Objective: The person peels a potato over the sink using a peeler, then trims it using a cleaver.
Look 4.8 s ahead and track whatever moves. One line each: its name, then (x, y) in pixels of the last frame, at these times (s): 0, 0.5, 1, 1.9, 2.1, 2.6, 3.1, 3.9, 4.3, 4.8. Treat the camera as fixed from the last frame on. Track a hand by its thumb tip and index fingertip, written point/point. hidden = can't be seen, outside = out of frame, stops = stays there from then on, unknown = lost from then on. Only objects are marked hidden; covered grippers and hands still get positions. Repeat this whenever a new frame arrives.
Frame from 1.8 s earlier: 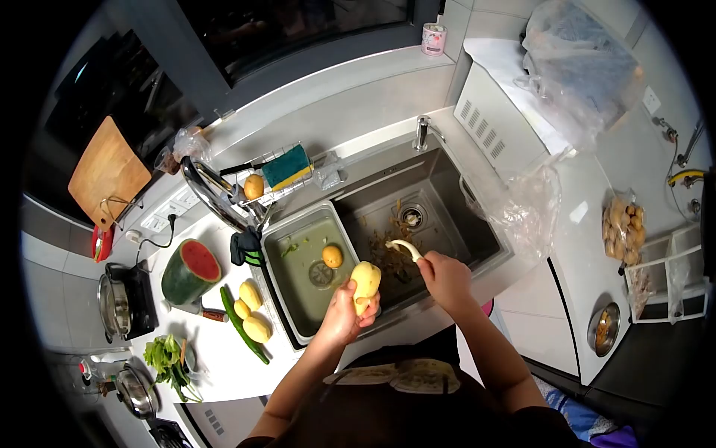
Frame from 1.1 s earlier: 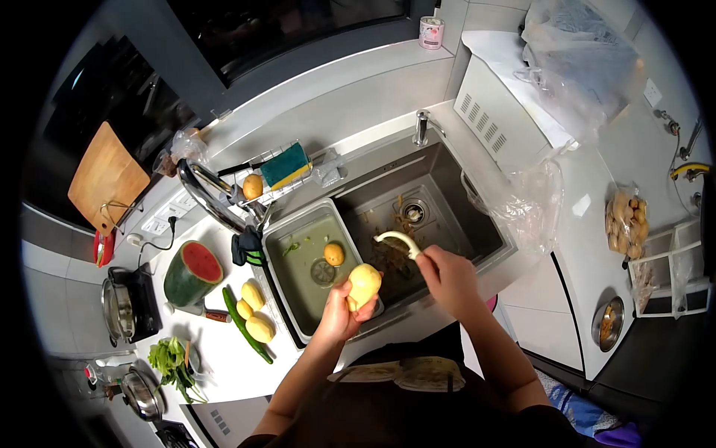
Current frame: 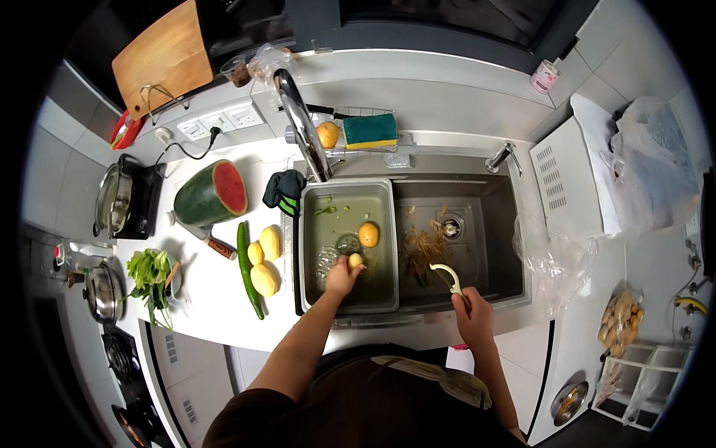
cream vegetable peeler: (453, 277) (444, 276) (443, 278) (453, 276) (449, 278) (466, 283) (462, 266) (434, 269) (465, 261) (428, 275)
peeled yellow potato: (355, 261) (355, 261) (381, 285) (288, 233) (263, 218) stops
round yellow-brown potato: (368, 234) (368, 234) (368, 234) (368, 234) (368, 234) (375, 242) (384, 254) (408, 269) (411, 279) (405, 280)
left hand: (357, 267)/(344, 257) (358, 273)/(346, 259) (374, 286)/(382, 276) (276, 220)/(273, 203) (352, 241)/(351, 222) (355, 247)/(345, 225) (385, 257)/(384, 243) (406, 272)/(413, 260) (404, 286)/(414, 273) (406, 285)/(411, 271)
right hand: (455, 296)/(460, 299) (446, 297)/(451, 298) (448, 301)/(452, 302) (455, 299)/(459, 300) (451, 300)/(456, 300) (465, 306)/(468, 306) (460, 296)/(459, 291) (444, 293)/(448, 285) (469, 280)/(472, 279) (438, 298)/(442, 293)

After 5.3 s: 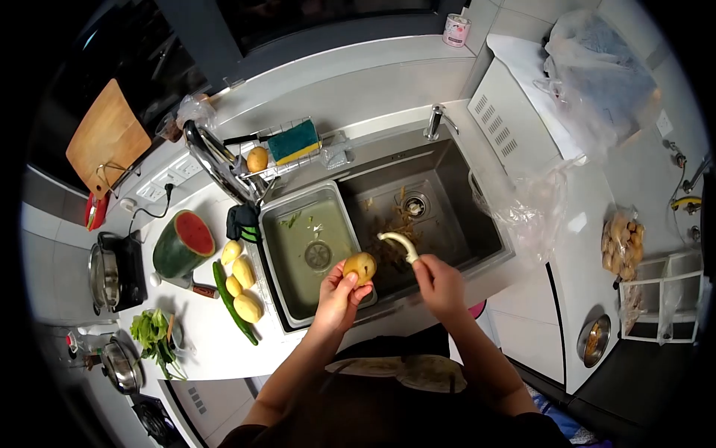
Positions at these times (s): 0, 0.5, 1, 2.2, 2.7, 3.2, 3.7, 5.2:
cream vegetable peeler: (404, 242) (409, 243) (404, 247) (380, 260) (372, 278) (380, 262) (380, 263) (374, 257)
left hand: (351, 273)/(356, 260) (348, 281)/(356, 263) (344, 285)/(356, 264) (356, 281)/(351, 262) (362, 287)/(357, 271) (364, 287)/(359, 269) (355, 284)/(348, 271) (348, 277)/(353, 255)
right hand: (416, 267)/(418, 268) (418, 264)/(422, 266) (413, 268)/(416, 273) (396, 280)/(398, 274) (392, 290)/(394, 282) (398, 283)/(402, 279) (395, 285)/(399, 280) (392, 280)/(395, 274)

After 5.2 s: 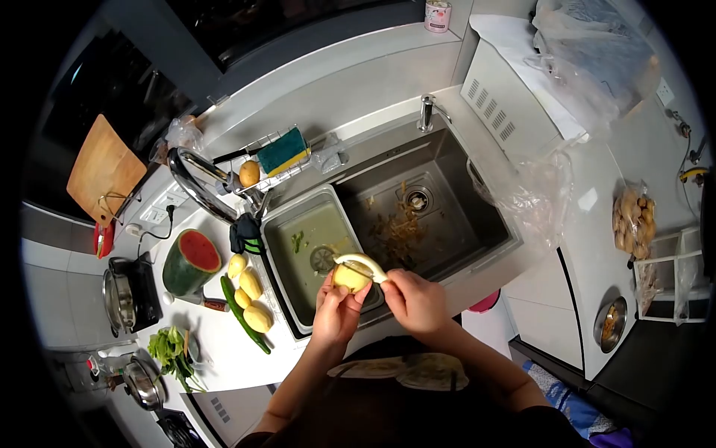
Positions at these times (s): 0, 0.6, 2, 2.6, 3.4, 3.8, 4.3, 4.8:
cream vegetable peeler: (368, 263) (397, 241) (386, 219) (367, 235) (370, 262) (378, 250) (367, 259) (376, 247)
left hand: (344, 285)/(349, 261) (339, 292)/(346, 261) (351, 280)/(341, 261) (366, 282)/(349, 263) stops
right hand: (388, 285)/(390, 279) (408, 257)/(413, 259) (400, 243)/(406, 240) (379, 255)/(383, 250) (389, 280)/(391, 279) (393, 271)/(399, 272) (385, 279)/(389, 276) (376, 279)/(384, 271)

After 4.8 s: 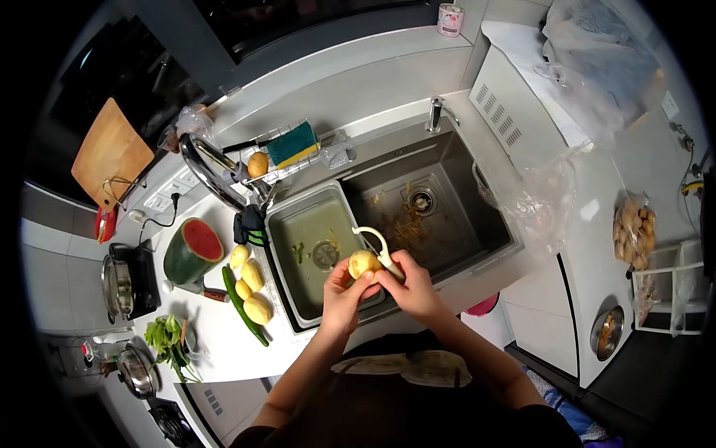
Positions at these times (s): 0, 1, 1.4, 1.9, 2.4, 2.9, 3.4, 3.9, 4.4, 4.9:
cream vegetable peeler: (381, 242) (363, 266) (391, 243) (398, 242) (387, 237) (389, 253) (389, 263) (433, 234) stops
round yellow-brown potato: (364, 265) (355, 265) (351, 264) (350, 270) (351, 269) (368, 253) (371, 202) (371, 202) (382, 187) (317, 249)
left hand: (367, 273)/(363, 260) (345, 269)/(351, 259) (343, 270)/(345, 260) (341, 273)/(340, 262) (343, 274)/(340, 261) (349, 283)/(345, 269) (319, 261)/(331, 260) (399, 216)/(389, 197) (385, 196)/(378, 193) (327, 260)/(316, 252)
right hand: (381, 274)/(388, 267) (383, 283)/(385, 268) (405, 266)/(404, 257) (410, 261)/(410, 255) (400, 263)/(401, 255) (399, 267)/(402, 262) (402, 280)/(406, 276) (441, 253)/(444, 241) stops

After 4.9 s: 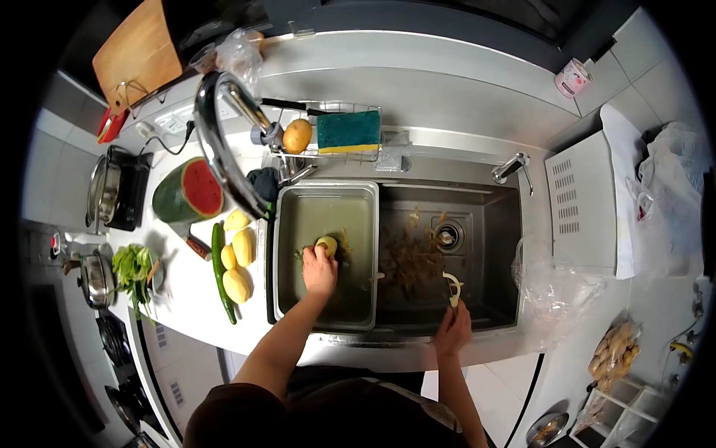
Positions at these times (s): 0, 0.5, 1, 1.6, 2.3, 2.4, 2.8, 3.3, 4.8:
cream vegetable peeler: (455, 287) (454, 286) (455, 277) (465, 277) (449, 326) (440, 335) (442, 349) (434, 345) (449, 313)
round yellow-brown potato: (326, 246) (306, 240) (349, 259) (412, 312) (415, 336) (412, 342) (410, 347) (407, 346) (402, 338)
left hand: (331, 260)/(322, 248) (316, 256)/(312, 237) (352, 265)/(344, 253) (415, 314)/(413, 289) (411, 348)/(412, 321) (412, 353)/(411, 326) (411, 360)/(405, 339) (412, 357)/(404, 334) (402, 355)/(397, 329)
right hand: (450, 309)/(460, 299) (450, 309)/(459, 299) (452, 303)/(456, 295) (454, 313)/(457, 307) (459, 352)/(465, 336) (450, 362)/(457, 344) (455, 368)/(465, 352) (450, 365)/(456, 351) (459, 337)/(463, 325)

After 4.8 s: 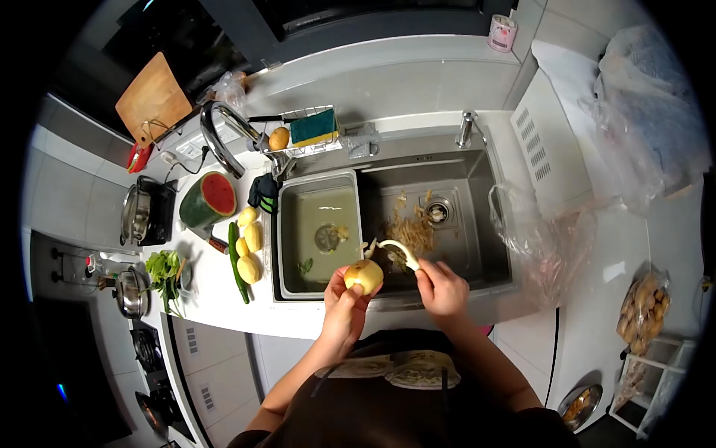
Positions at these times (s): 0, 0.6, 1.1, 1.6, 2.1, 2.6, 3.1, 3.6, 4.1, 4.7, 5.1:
cream vegetable peeler: (403, 250) (421, 259) (382, 265) (392, 256) (382, 257) (392, 254) (455, 214) (428, 213) (439, 205) (438, 211) (402, 234)
round yellow-brown potato: (364, 277) (361, 270) (366, 275) (365, 269) (364, 268) (413, 205) (413, 205) (412, 216) (412, 227) (384, 260) (382, 267)
left hand: (356, 284)/(356, 267) (350, 277)/(360, 255) (365, 277)/(364, 265) (361, 272)/(363, 262) (358, 274)/(359, 256) (357, 280)/(358, 277) (362, 252)/(371, 259) (353, 259)/(355, 255) (400, 240)/(401, 234) (380, 261)/(384, 248) (377, 265)/(372, 258)
right hand: (419, 274)/(420, 261) (427, 269)/(428, 266) (403, 288)/(405, 274) (410, 283)/(412, 272) (404, 284)/(406, 272) (407, 275)/(410, 269) (451, 230)/(458, 233) (439, 228)/(443, 211) (411, 243)/(418, 216) (416, 241)/(411, 236) (398, 271)/(402, 252)

